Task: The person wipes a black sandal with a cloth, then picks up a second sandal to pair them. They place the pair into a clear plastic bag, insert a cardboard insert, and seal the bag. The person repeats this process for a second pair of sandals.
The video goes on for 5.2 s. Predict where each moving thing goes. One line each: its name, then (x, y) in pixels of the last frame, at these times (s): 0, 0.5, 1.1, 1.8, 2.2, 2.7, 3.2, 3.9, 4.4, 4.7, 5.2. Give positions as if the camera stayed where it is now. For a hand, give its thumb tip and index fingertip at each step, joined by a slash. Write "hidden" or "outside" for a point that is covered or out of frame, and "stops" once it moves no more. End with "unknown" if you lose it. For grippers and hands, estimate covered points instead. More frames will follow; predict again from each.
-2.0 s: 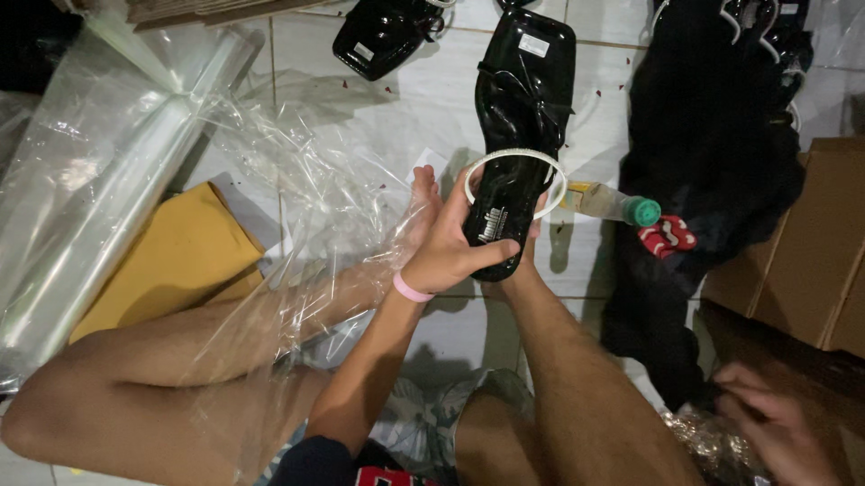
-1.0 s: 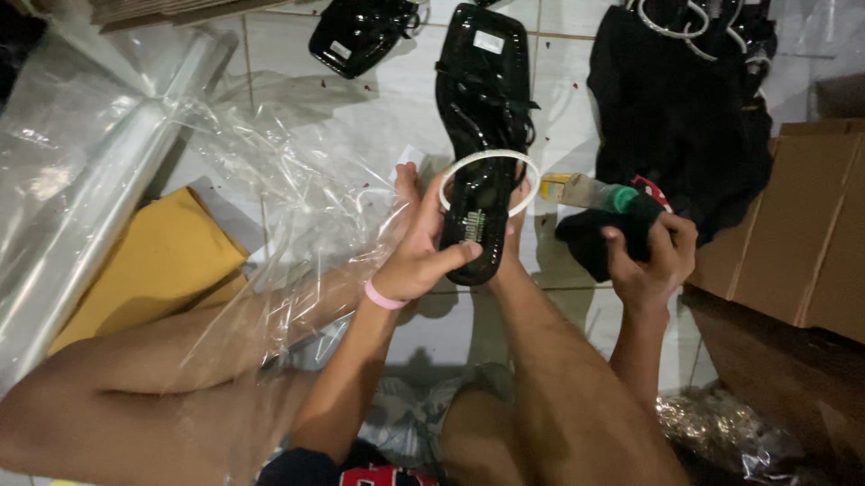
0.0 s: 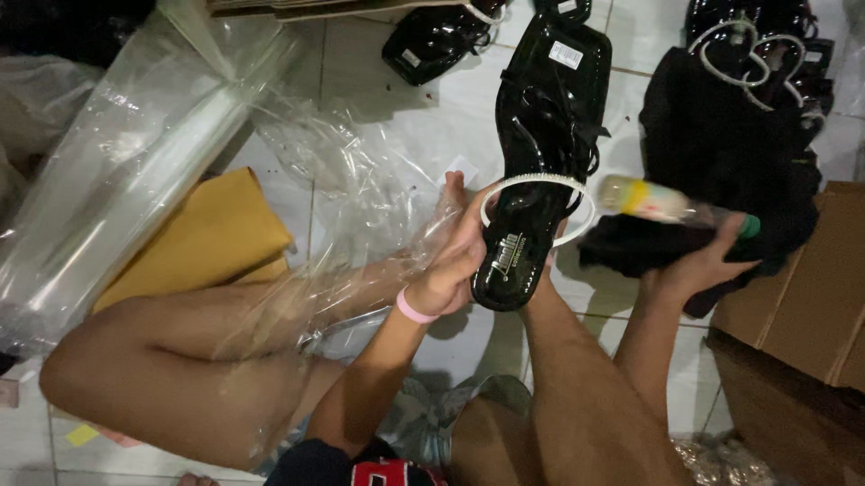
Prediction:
black sandal with white ankle ring: (543, 159) (534, 147) (526, 148) (551, 167) (558, 171) (558, 169) (560, 167) (558, 175) (559, 172) (562, 175) (555, 176)
black cloth with red print: (703, 196) (710, 193) (701, 195) (661, 214) (662, 224) stops
clear bottle with green cap: (672, 207) (717, 161) (662, 90) stops
left hand: (478, 246)/(513, 180) (475, 215)/(500, 174) (479, 201)/(507, 173) (488, 201)/(516, 173) (487, 198)/(520, 175) (486, 194)/(523, 180) (485, 192)/(526, 179) (494, 208)/(526, 183) (493, 210)/(520, 182) (497, 210)/(524, 181) (491, 206)/(519, 182)
right hand: (733, 223)/(752, 217) (770, 184)/(794, 176) (670, 183)/(679, 174) (565, 289)/(546, 276) (559, 305)/(539, 287) (567, 312)/(540, 293) (562, 307)/(537, 298) (575, 295)/(553, 281) (567, 298)/(547, 285) stops

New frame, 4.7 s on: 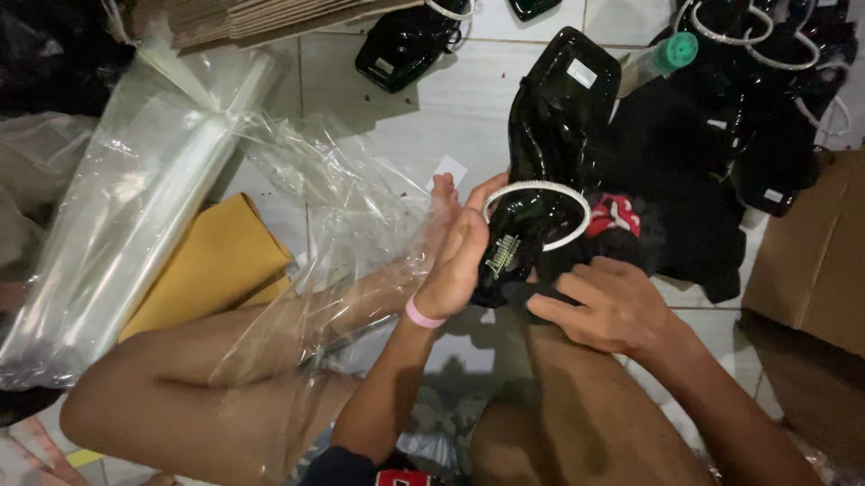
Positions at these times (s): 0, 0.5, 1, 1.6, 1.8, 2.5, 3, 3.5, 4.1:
black sandal with white ankle ring: (549, 167) (542, 168) (506, 153) (518, 153) (511, 153) (489, 145) (485, 141) (523, 152) (529, 154)
black cloth with red print: (655, 209) (654, 208) (646, 171) (649, 171) (641, 178) (646, 170) (612, 172) (640, 188) (637, 183)
clear bottle with green cap: (655, 62) (655, 62) (655, 62) (645, 56) (654, 86) (694, 108) (568, 77) stops
left hand: (483, 210)/(511, 175) (478, 205)/(507, 176) (444, 201)/(466, 172) (457, 205)/(492, 170) (490, 210)/(484, 167) (496, 257)/(466, 164) (513, 264)/(456, 157) (515, 283)/(484, 159) (512, 285)/(483, 162)
right hand: (568, 288)/(543, 280) (567, 290)/(540, 280) (674, 133)/(708, 116) (665, 59)/(725, 32) (715, 77)/(785, 71) (768, 127)/(784, 124) (633, 112)/(656, 103) (568, 274)/(538, 255) (565, 268)/(539, 247)

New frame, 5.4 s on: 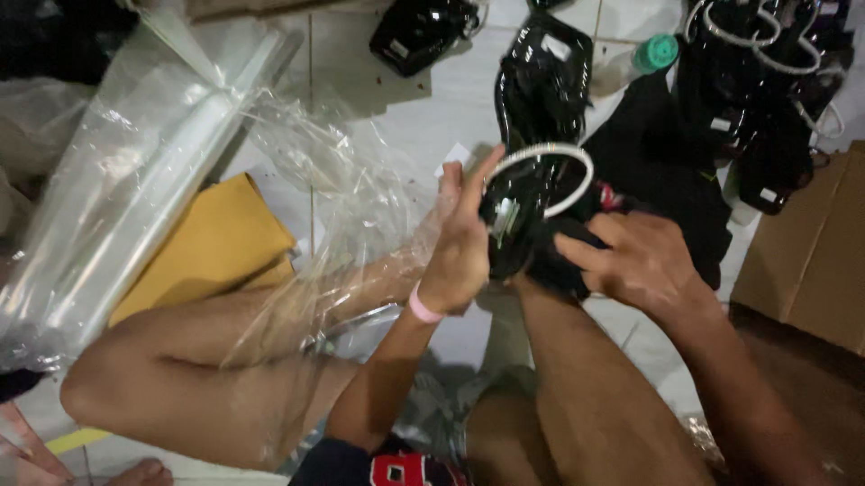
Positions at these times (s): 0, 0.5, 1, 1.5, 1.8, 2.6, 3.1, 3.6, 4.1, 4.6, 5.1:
black sandal with white ankle ring: (537, 142) (552, 130) (545, 133) (545, 140) (546, 132) (558, 144) (560, 145) (556, 139) (551, 139) stops
left hand: (496, 218)/(500, 153) (480, 188)/(497, 155) (485, 188)/(495, 161) (480, 189)/(497, 161) (483, 189)/(494, 161) (492, 196)/(504, 170) stops
right hand: (573, 277)/(543, 263) (562, 280)/(543, 268) (573, 273)/(545, 263) (562, 278)/(536, 264) (563, 269)/(538, 258) (573, 264)/(546, 249) (573, 269)/(549, 253) (573, 264)/(548, 246) (573, 260)/(542, 240) (572, 263)/(547, 242) (562, 260)/(542, 242)

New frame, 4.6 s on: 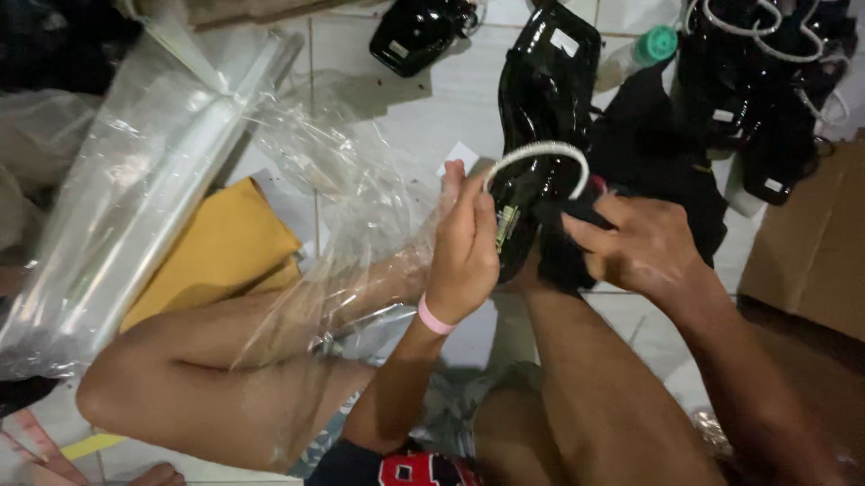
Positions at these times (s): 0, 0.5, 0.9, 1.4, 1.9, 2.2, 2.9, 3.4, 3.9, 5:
black sandal with white ankle ring: (543, 138) (544, 143) (540, 142) (533, 139) (535, 146) (537, 148) (536, 149) (526, 151) (474, 178) (620, 238)
black cloth with red print: (646, 173) (645, 174) (645, 191) (646, 189) (642, 196) (643, 193) (648, 184) (650, 186) (673, 302) (695, 270)
clear plastic bag: (338, 232) (338, 232) (338, 232) (338, 232) (338, 232) (338, 232) (338, 232) (338, 232) (338, 232) outside
left hand: (485, 200)/(497, 171) (486, 202)/(499, 175) (436, 209)/(487, 164) (423, 222)/(494, 162) (426, 231)/(493, 165) (437, 235)/(489, 171) (460, 258)/(490, 175) (465, 227)/(484, 178) (476, 236)/(466, 205) (495, 220)/(571, 227)
right hand: (574, 266)/(548, 246) (564, 263)/(543, 246) (581, 279)/(552, 263) (578, 257)/(559, 247) (559, 275)/(532, 253) (567, 273)/(537, 257) (570, 248)/(543, 213) (579, 261)/(559, 230) (672, 378)/(679, 375) (706, 263)/(729, 240)

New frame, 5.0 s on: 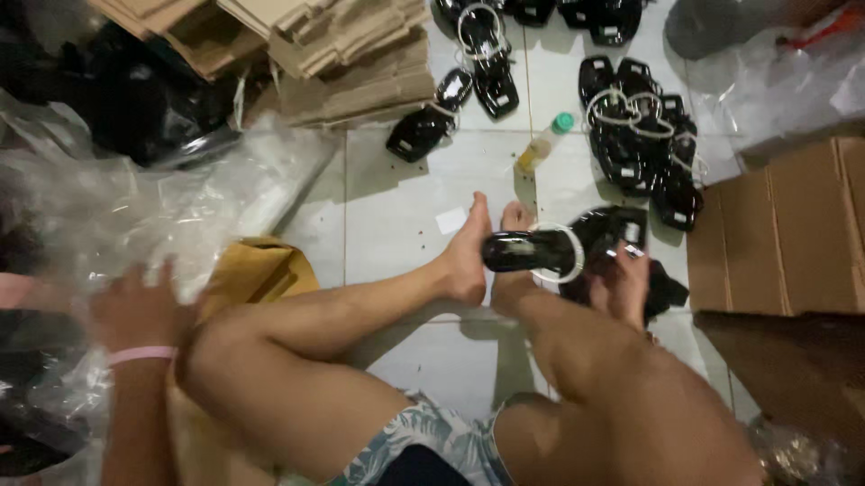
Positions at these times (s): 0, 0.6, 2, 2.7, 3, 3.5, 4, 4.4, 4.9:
black sandal with white ankle ring: (565, 246) (668, 27) (507, 110) (484, 133) (481, 130) (500, 159) (485, 173) (483, 166) (503, 163)
black sandal with white ankle ring: (432, 115) (448, 79) (437, 98) (403, 122) (399, 120) (413, 116) (411, 133) (407, 128) (428, 125)
clear plastic bag: (149, 229) (205, 281) stops
left hand: (486, 213)/(530, 224) (447, 158)/(406, 112) (493, 122)/(473, 94) (422, 137)/(410, 97) (418, 136)/(407, 96) (449, 151)/(407, 107) (418, 131)/(406, 118) (374, 150)/(405, 120) (416, 130)/(423, 108)
right hand: (618, 244)/(628, 231) (727, 11)/outside (564, 21)/outside (542, 166)/(527, 127) (536, 164)/(524, 122) (536, 186)/(520, 170) (519, 196)/(503, 201) (524, 185)/(503, 206) (543, 186)/(519, 190)

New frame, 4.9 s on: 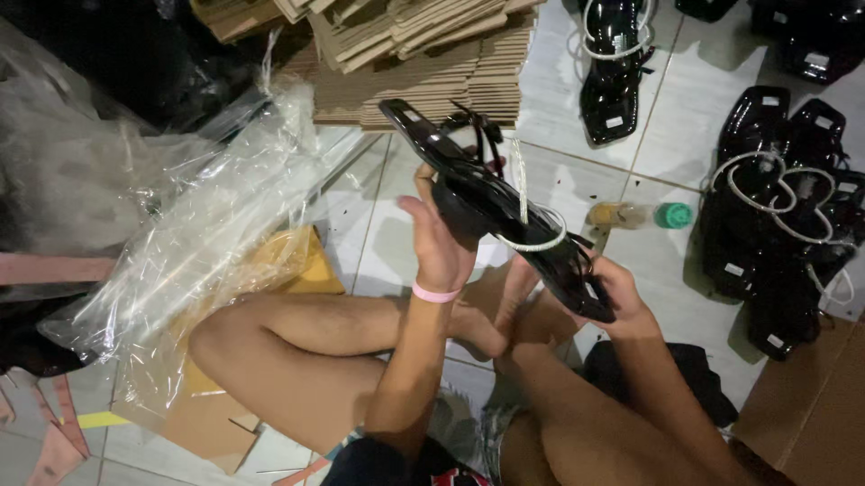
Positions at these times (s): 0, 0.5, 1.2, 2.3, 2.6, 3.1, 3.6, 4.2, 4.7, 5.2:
black sandal with white ankle ring: (527, 246) (488, 255) (491, 197) stops
black sandal with white ankle ring: (453, 162) (423, 193) (400, 167) stops
pair of black sandals with white rings: (743, 189) (743, 189) (756, 185) (789, 267) (593, 311) (513, 274) (487, 235) (456, 225) stops
left hand: (416, 196)/(443, 153) (432, 222)/(417, 205) (405, 216)/(372, 210) (697, 358)/(713, 235) (528, 310)/(589, 272) (481, 287)/(470, 242) (489, 249)/(469, 217) (401, 270)/(400, 159) (384, 274)/(392, 154) (370, 268)/(389, 154)
right hand: (581, 264)/(550, 254) (637, 284)/(606, 274) (727, 270)/(766, 269) (633, 327)/(640, 304) (617, 338)/(639, 302) (547, 311)/(569, 272) (543, 300)/(574, 271) (587, 286)/(587, 268) (590, 286)/(590, 267) (576, 289)/(611, 271)

